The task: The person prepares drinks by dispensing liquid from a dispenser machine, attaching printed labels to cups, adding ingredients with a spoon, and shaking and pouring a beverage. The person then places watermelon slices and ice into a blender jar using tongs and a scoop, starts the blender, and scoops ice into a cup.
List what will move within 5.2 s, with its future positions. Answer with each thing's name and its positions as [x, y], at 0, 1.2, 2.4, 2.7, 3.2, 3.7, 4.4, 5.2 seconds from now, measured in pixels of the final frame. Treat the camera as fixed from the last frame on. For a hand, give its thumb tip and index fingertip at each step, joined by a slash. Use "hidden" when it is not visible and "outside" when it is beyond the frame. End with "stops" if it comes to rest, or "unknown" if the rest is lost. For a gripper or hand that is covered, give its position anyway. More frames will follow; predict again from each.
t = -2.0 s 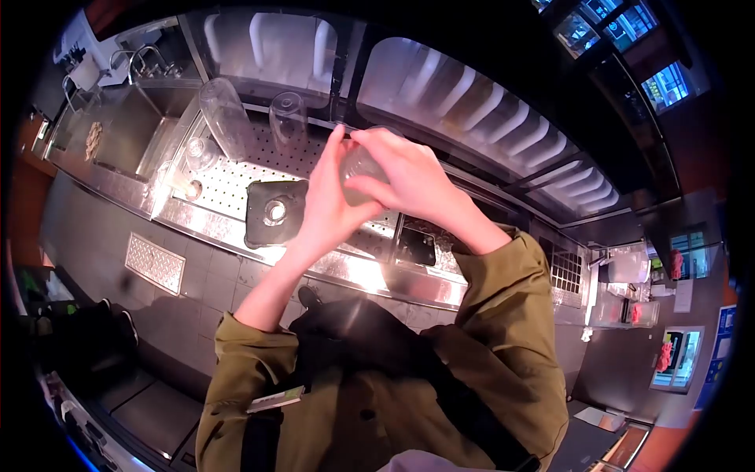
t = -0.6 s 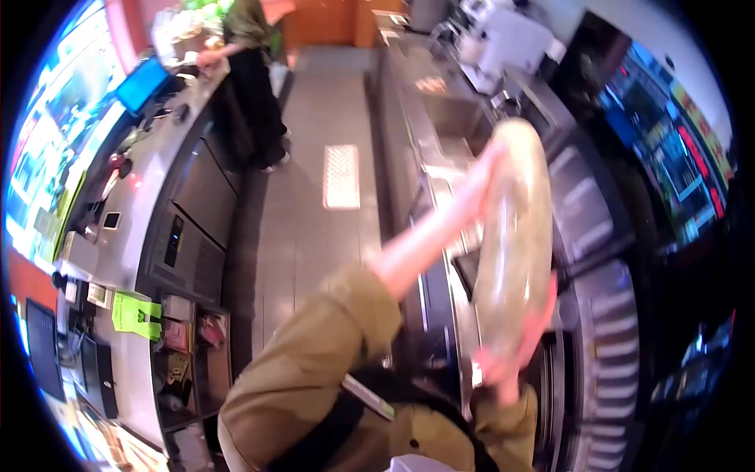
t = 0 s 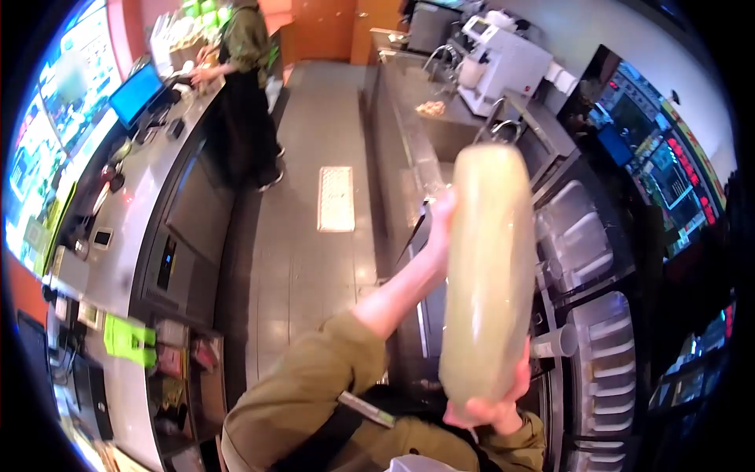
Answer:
clear graduated shaker body: [490, 254] [559, 279] [525, 271] [529, 278] [538, 297] [537, 307] [508, 354] [549, 332]
frosted domed shaker lid: [475, 383] [541, 352] [527, 350] [531, 361] [526, 380] [519, 392] [541, 328] [588, 319]
left hand: [481, 139]/[509, 141] [543, 223]/[557, 217] [534, 213]/[543, 219] [528, 217]/[539, 224] [544, 237]/[559, 244] [531, 247]/[551, 256] [495, 370]/[518, 319] [551, 335]/[567, 296]
right hand: [497, 379]/[541, 310] [461, 405]/[507, 376] [524, 366]/[564, 324] [536, 361]/[547, 335] [516, 393]/[564, 360] [506, 400]/[534, 371] [537, 318]/[558, 318] [602, 317]/[598, 305]

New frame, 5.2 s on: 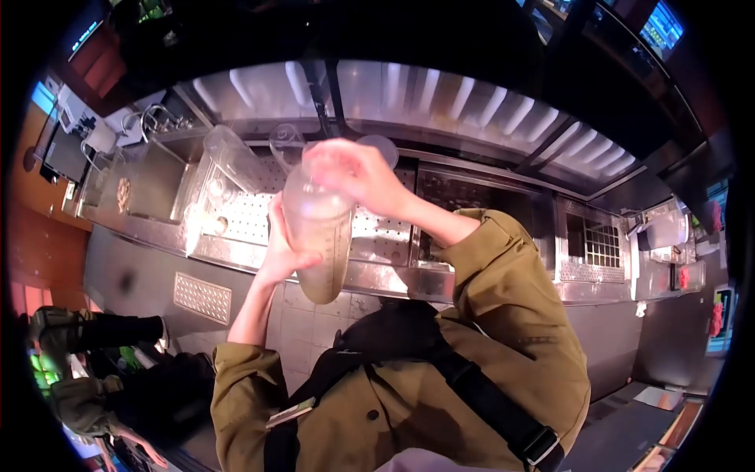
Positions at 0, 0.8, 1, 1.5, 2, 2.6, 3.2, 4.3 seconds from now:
clear graduated shaker body: [321, 248] [308, 193] [304, 192] [299, 193] [294, 191] [315, 183] [224, 206] hidden
frosted domed shaker lid: [321, 189] [378, 134] [376, 136] [376, 137] [375, 140] [348, 120] [197, 180] hidden
clear plastic drink cup: [379, 152] [379, 152] [379, 152] [379, 152] [379, 152] [379, 152] [369, 170] [171, 449]
left hand: [321, 255]/[291, 187] [340, 180]/[338, 131] [342, 178]/[337, 128] [342, 178]/[334, 137] [336, 173]/[333, 134] [333, 181]/[313, 116] [239, 198]/[183, 207] outside
right hand: [326, 166]/[316, 151] [399, 113]/[389, 123] [397, 113]/[387, 125] [398, 115]/[387, 125] [395, 119]/[389, 126] [361, 107]/[351, 102] [375, 184]/[350, 131] [174, 457]/[149, 455]

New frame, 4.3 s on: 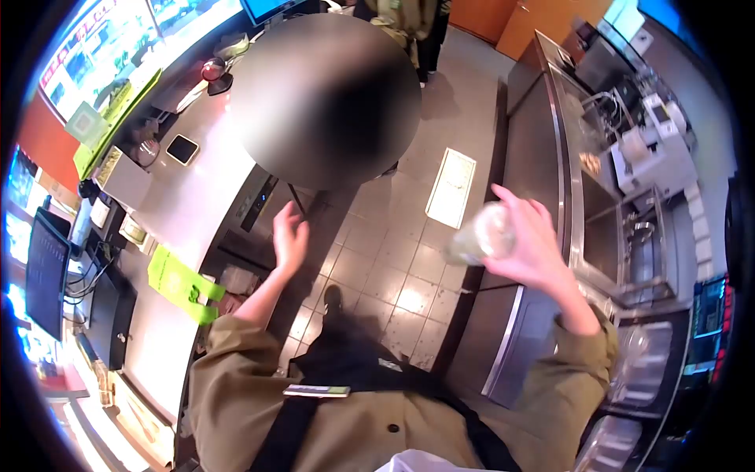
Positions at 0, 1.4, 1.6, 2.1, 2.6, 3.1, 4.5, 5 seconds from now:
tall clear shaker cup: hidden hidden hidden [618, 357] [607, 462] outside hidden hidden
left hand: [306, 226]/[293, 205] [370, 257]/[371, 254] [482, 294]/[482, 289] [598, 349]/[597, 341] [590, 430]/[581, 424] outside unknown
right hand: [493, 256]/[499, 189] [608, 290]/[607, 287] [652, 360]/[653, 368] [633, 351]/[646, 339] outside outside unknown

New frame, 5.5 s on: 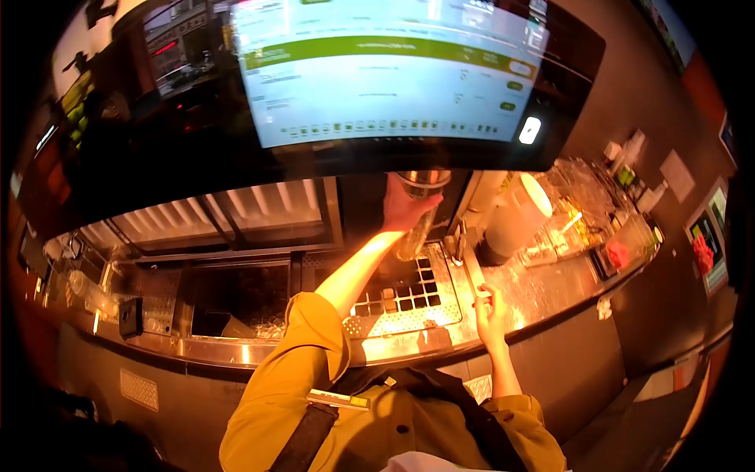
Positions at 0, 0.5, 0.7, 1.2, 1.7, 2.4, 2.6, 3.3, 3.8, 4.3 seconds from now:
tall clear shaker cup: [416, 221] [415, 224] [415, 222] [413, 231] [411, 237] hidden hidden hidden hidden hidden
left hand: [438, 198]/[404, 161] [436, 199]/[409, 164] [439, 196]/[411, 166] [432, 218]/[392, 181] [419, 231]/[380, 201] [627, 348]/[625, 346] [629, 347]/[628, 342] [671, 282]/[671, 282] [704, 254]/[703, 255] [704, 254]/[703, 253]
right hand: [480, 299]/[483, 287] [456, 324]/[457, 317] [451, 326]/[452, 320] [459, 335]/[462, 329] [471, 348]/[473, 343] [616, 387]/[616, 386] [627, 360]/[626, 359] [696, 273]/[696, 272] [711, 265]/[708, 263] [713, 268]/[711, 265]

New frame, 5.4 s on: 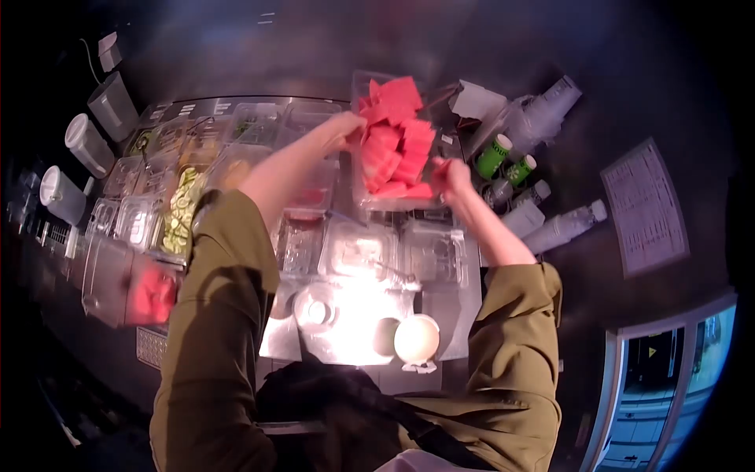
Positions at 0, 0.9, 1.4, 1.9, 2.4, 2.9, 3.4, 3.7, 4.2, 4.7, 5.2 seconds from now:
clear tub of watermelon slices: [395, 144] [362, 174] stops
green paper cup: [409, 339] [409, 339] [409, 339] [409, 339] [348, 307] [380, 266] [93, 374] [96, 382] [103, 375] [105, 365] [127, 365]
metal tongs: hidden [398, 135] [391, 140] [383, 144] [385, 145] [390, 143] [197, 135] [94, 260] [111, 284] [112, 287] [117, 267]
red watermelon slice: hidden hidden hidden [372, 142] [374, 143] [372, 140] [165, 157] [110, 279] [139, 291] [142, 293] [136, 290]
left hand: [367, 127]/[371, 126] [342, 163]/[334, 154] [323, 127]/[323, 116] [301, 279]/[298, 262] [377, 326]/[387, 306] [387, 277]/[364, 244] [79, 383]/[76, 345] [82, 392]/[77, 360] [92, 373]/[93, 353] [97, 360]/[101, 342] [119, 361]/[125, 346]
right hand: [441, 163]/[434, 160] [399, 184]/[398, 188] [395, 137]/[397, 139] [390, 145]/[406, 148] [395, 146]/[405, 145] [401, 148]/[407, 146] [218, 137]/[218, 117] [97, 242]/[97, 234] [116, 280]/[113, 274] [120, 287]/[119, 282] [120, 258]/[122, 250]

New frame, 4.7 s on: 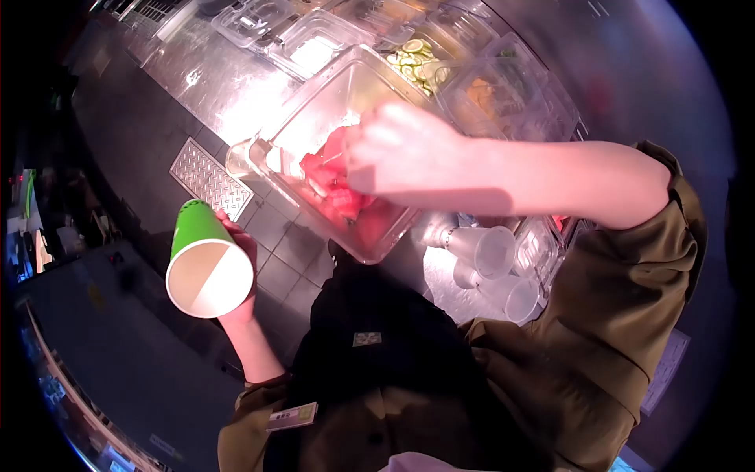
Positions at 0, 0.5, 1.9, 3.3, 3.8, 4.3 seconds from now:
green paper cup: [206, 263] [258, 280] [441, 262] [425, 275] stops
metal tongs: [337, 156] [416, 154] [573, 272] [591, 184] [598, 203] [605, 209]
red watermelon slice: [330, 163] [348, 167] [374, 190] stops
left hand: [188, 249]/[210, 216] [231, 254]/[259, 233] [420, 246]/[432, 246] [260, 307]/[261, 288] [268, 293]/[269, 266] [250, 291]/[251, 267]
right hand: [377, 179]/[378, 168] [469, 168]/[465, 148] [583, 300]/[591, 284] [603, 199]/[606, 198] [605, 216]/[606, 215] [608, 214]/[606, 223]

